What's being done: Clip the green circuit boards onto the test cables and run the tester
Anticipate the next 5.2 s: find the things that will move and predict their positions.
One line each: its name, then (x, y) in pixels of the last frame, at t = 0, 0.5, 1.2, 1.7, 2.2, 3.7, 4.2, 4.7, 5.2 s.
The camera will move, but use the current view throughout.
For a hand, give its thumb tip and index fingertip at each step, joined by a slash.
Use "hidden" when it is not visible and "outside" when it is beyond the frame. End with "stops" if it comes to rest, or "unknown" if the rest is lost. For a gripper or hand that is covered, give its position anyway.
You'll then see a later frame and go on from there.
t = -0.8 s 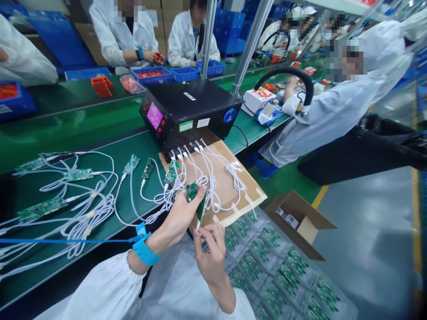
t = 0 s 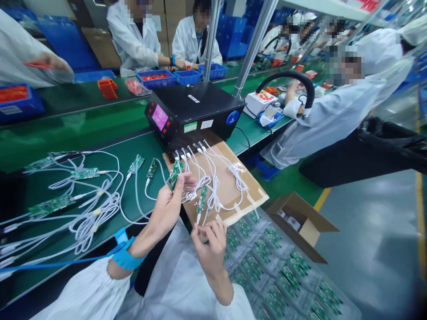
green circuit board: (202, 198) (194, 191) stops
green circuit board: (173, 180) (164, 185) (208, 179) (219, 181) (218, 181) (217, 180) (221, 183) (239, 194) (237, 197)
white test cable: (215, 186) (215, 183) (218, 176) stops
white test cable: (240, 183) (240, 183) (241, 182) (247, 181) (247, 181) (245, 181) (242, 182) (246, 171) (243, 172)
left hand: (186, 173)/(194, 176) (181, 175)/(185, 178) (215, 171)/(213, 170) (223, 173)/(224, 174) (221, 173)/(222, 173) (226, 175)/(224, 174) (213, 167)/(226, 171) (239, 180)/(241, 183) (242, 181)/(244, 183)
right hand: (197, 224)/(197, 234) (186, 213)/(189, 224) (223, 208)/(220, 204) (232, 202)/(230, 198) (230, 203)/(229, 198) (230, 202)/(228, 196) (263, 204)/(260, 202) (241, 181)/(238, 178) (240, 181)/(238, 180)

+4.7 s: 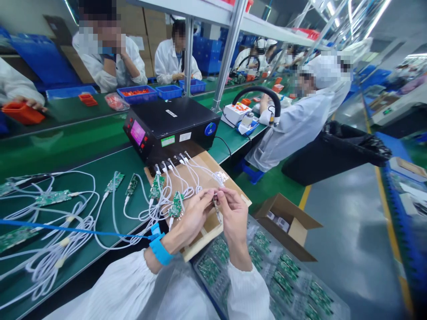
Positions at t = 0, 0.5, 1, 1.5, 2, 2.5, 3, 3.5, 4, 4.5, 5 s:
green circuit board: (217, 205) (216, 208) (216, 209) (216, 210) (216, 211) (218, 212) (221, 203) (217, 206) (212, 208) (209, 211) (209, 211)
left hand: (215, 191)/(219, 193) (218, 192)/(222, 193) (221, 191)/(223, 193) (222, 194)/(226, 200) (222, 195)/(225, 205) (223, 195)/(224, 202) (212, 191)/(212, 186) outside unknown
right hand: (218, 191)/(217, 188) (218, 192)/(218, 191) (220, 194)/(218, 191) (222, 196)/(221, 196) (221, 198)/(220, 198) (222, 199)/(220, 200) (227, 194)/(226, 196) (167, 171)/(165, 159) (131, 152)/(134, 142) unknown

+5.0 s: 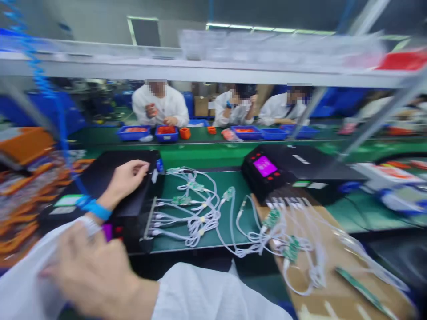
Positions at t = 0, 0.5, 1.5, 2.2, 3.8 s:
right hand: (23, 296)/(64, 237) (4, 290)/(60, 225) (88, 212)/(83, 209) (66, 235)/(78, 229) outside

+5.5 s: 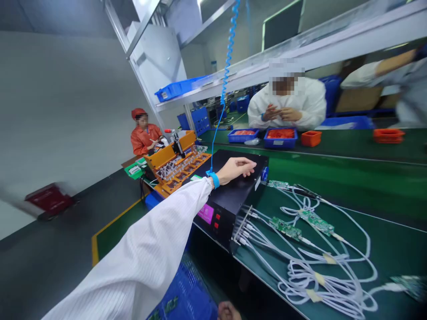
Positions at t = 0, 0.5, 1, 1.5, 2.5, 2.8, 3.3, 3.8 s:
left hand: (260, 164)/(256, 167) (236, 164)/(236, 167) (235, 164)/(235, 167) (235, 165)/(235, 168) (220, 157)/(221, 159) (223, 159)/(223, 161) stops

